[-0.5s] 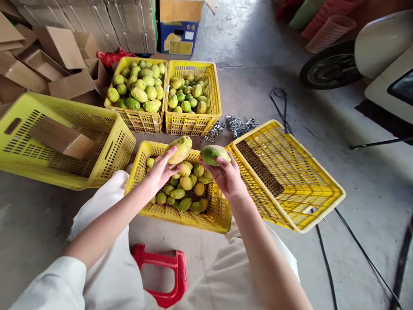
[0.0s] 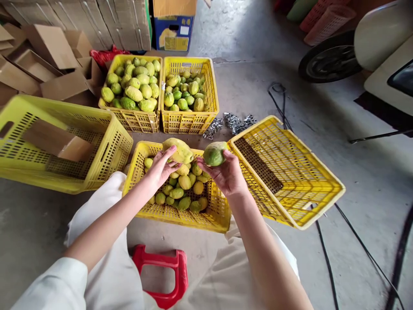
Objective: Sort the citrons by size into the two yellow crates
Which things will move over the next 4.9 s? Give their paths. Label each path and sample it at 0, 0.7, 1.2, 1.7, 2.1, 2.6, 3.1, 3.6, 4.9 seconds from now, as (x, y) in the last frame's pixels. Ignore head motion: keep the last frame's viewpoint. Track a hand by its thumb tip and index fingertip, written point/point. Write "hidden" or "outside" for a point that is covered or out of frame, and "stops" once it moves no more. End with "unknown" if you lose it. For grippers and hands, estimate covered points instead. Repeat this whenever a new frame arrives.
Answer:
green citron: (215, 154) (211, 151) (212, 151) (211, 150) (212, 150) (211, 157) (208, 153) (209, 151) (203, 154)
left hand: (177, 146)/(171, 149) (176, 150)/(171, 152) (169, 148)/(169, 148) (167, 144)/(166, 149) (164, 147)/(169, 151) (169, 146)/(173, 151) (176, 154)/(174, 153) (173, 150)/(171, 149) (173, 154)/(174, 149)
right hand: (219, 149)/(213, 150) (209, 155)/(212, 146) (212, 154)/(212, 142) (218, 149)/(211, 146) (218, 149)/(218, 149) (209, 150)/(209, 151) (209, 155)/(210, 146) (212, 152)/(213, 144) (202, 159)/(210, 149)

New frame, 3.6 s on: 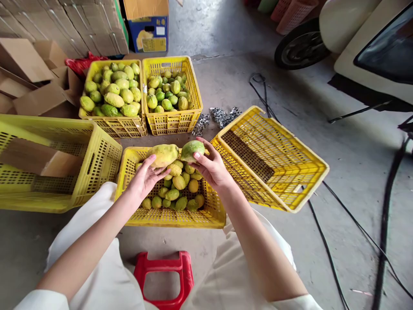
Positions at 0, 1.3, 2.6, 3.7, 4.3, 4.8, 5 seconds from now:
large elongated yellow citron: (163, 156) (164, 161) (169, 165) (168, 167) (169, 161) stops
green citron: (192, 152) (187, 154) (192, 150) (184, 158) (190, 151) (198, 150) (197, 148)
left hand: (158, 155)/(156, 153) (159, 158)/(160, 153) (168, 162)/(163, 161) (166, 165)/(163, 161) (166, 162)/(165, 159) (162, 160)/(164, 155) (161, 160)/(163, 154)
right hand: (194, 152)/(196, 144) (185, 160)/(195, 149) (192, 155)/(198, 147) (186, 155)/(186, 150) (186, 156)/(194, 147) (200, 146)/(200, 145) (204, 144)/(200, 144)

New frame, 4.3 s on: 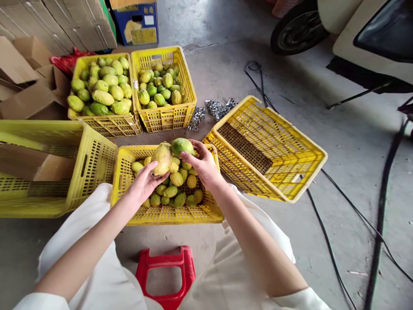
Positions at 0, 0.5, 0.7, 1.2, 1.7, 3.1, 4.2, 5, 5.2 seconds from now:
left hand: (158, 161)/(157, 157) (154, 159)/(156, 153) (153, 159)/(156, 153) (149, 157)/(150, 150) (150, 158)/(154, 152) (152, 157)/(152, 153) (157, 161)/(156, 155) stops
right hand: (177, 153)/(186, 143) (191, 142)/(192, 141) (194, 140)/(192, 140) (185, 146)/(181, 150) (177, 155)/(181, 146) (183, 145)/(187, 149) (181, 149)/(184, 145) (178, 153)/(189, 145) (181, 153)/(189, 144)

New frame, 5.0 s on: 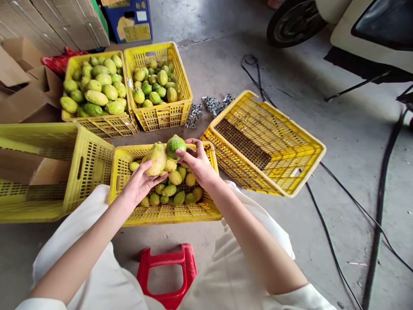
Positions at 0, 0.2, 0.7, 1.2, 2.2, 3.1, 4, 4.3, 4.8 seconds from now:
large elongated yellow citron: (155, 159) (155, 158) (155, 161) (155, 163) (156, 164) (154, 163) (152, 162) (153, 163) (130, 167)
green citron: (176, 147) (177, 146) (180, 145) (177, 150) (173, 153) (177, 152) (171, 159) (175, 160) (171, 165)
left hand: (153, 160)/(156, 158) (151, 160)/(153, 156) (152, 162)/(149, 159) (149, 159)/(150, 156) (152, 162)/(152, 158) (151, 160)/(150, 159) (146, 161)/(149, 158) (146, 163)/(147, 160) (124, 162)/(127, 165)
right hand: (173, 152)/(185, 143) (175, 152)/(184, 143) (183, 142)/(185, 140) (183, 140)/(177, 145) (173, 153)/(183, 143) (175, 147)/(179, 147) (169, 162)/(174, 148) (176, 153)/(177, 155) (174, 156)/(172, 157)

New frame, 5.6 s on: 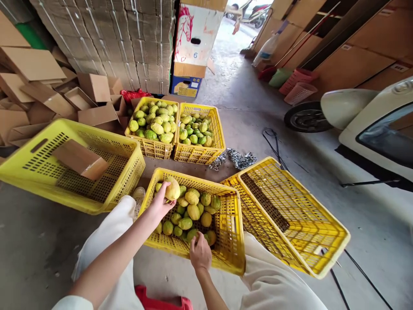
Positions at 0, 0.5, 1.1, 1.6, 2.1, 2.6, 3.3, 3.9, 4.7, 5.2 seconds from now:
large elongated yellow citron: (171, 189) (145, 146) (143, 122) (135, 123) stops
small yellow citron: hidden hidden hidden hidden hidden hidden (172, 212) (171, 212) (165, 180) (161, 171)
large bumpy yellow citron: (192, 197) (192, 197) (192, 197) (192, 197) (192, 197) (192, 197) (192, 197) (192, 197) (192, 197) (198, 203)
left hand: (169, 182)/(168, 187) (151, 147)/(142, 144) (153, 128)/(150, 123) (167, 220)/(168, 214) (186, 213)/(181, 207) (185, 211)/(181, 207) (174, 203)/(171, 200) (184, 213)/(181, 207) (164, 175)/(162, 177) (167, 166)/(164, 171)
right hand: (194, 236)/(193, 234) (194, 240)/(192, 237) (191, 245)/(189, 238) (189, 240)/(189, 235) (188, 238)/(187, 237) (188, 239)/(188, 237) (189, 236)/(189, 239) (188, 240)/(188, 243) (191, 237)/(190, 240) unknown

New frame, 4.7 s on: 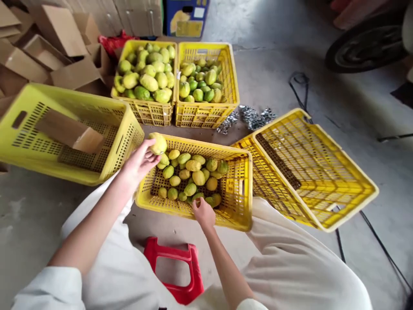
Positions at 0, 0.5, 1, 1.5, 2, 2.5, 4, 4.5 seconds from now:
small yellow citron: (157, 144) (149, 132) (156, 145) (188, 165) (183, 181) (192, 167) (190, 167) (196, 170)
large bumpy yellow citron: (193, 165) (200, 170) (211, 176) (227, 186) (236, 185) (223, 184) (231, 179) (228, 175)
left hand: (156, 139)/(154, 141) (159, 126)/(155, 134) (165, 137)/(160, 142) (185, 156)/(185, 158) (183, 172)/(181, 169) (186, 161)/(185, 157) (189, 161)/(183, 160) (193, 167)/(188, 164)

